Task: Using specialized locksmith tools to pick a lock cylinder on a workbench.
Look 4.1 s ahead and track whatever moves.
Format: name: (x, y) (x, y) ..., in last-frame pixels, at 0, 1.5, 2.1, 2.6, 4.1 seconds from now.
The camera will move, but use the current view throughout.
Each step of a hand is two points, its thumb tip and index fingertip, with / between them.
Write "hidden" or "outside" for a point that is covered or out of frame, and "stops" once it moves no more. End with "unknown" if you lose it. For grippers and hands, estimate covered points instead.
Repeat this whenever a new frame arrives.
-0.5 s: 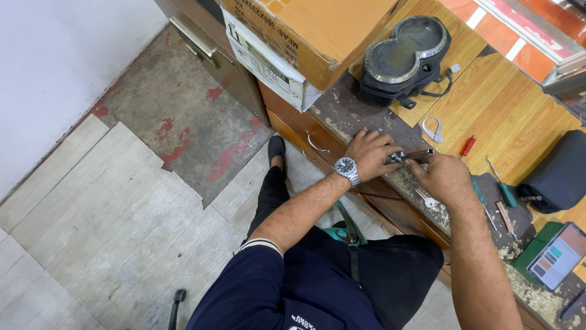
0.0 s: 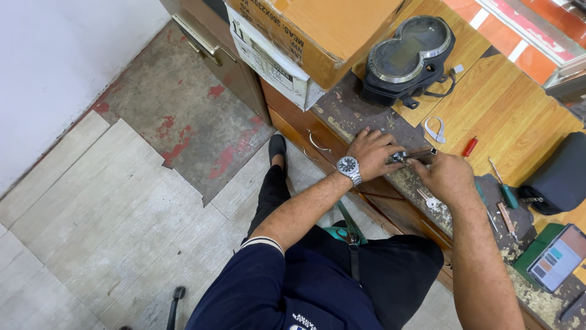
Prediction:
slim metal lock pick tool: (421, 153) (417, 153) (448, 156) (472, 193) hidden
left hand: (401, 164)/(402, 149) (400, 165)/(402, 149) (402, 166)/(401, 149) (404, 168)/(401, 150) (358, 183)/(360, 172)
right hand: (415, 165)/(427, 167) (409, 163)/(422, 164) (426, 164)/(426, 160) (471, 196)/(457, 178) (393, 174)/(406, 162)

